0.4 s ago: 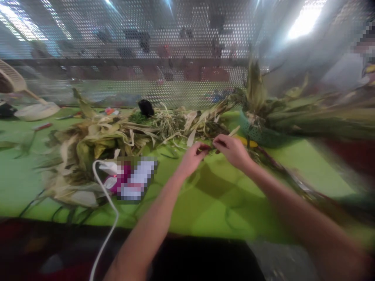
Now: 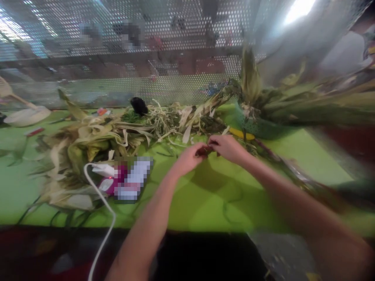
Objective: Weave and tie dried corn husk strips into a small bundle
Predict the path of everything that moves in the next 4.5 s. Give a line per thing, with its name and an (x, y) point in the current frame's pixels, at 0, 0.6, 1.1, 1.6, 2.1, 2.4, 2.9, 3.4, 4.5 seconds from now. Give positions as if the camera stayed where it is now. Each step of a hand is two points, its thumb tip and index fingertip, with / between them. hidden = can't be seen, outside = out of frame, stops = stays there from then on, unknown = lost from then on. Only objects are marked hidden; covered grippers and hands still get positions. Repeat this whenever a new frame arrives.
left hand: (206, 157)/(211, 151) (204, 161)/(214, 156) (208, 149)/(206, 148) (207, 151)/(201, 148) (208, 150)/(205, 150) (205, 148)/(202, 148) stops
right hand: (211, 145)/(209, 149) (211, 150)/(211, 154) (207, 148)/(207, 150) (211, 147)/(212, 147) (209, 140)/(204, 139) (211, 147)/(210, 148) (209, 148)/(208, 148) (211, 150)/(208, 150) (210, 151)/(208, 152)

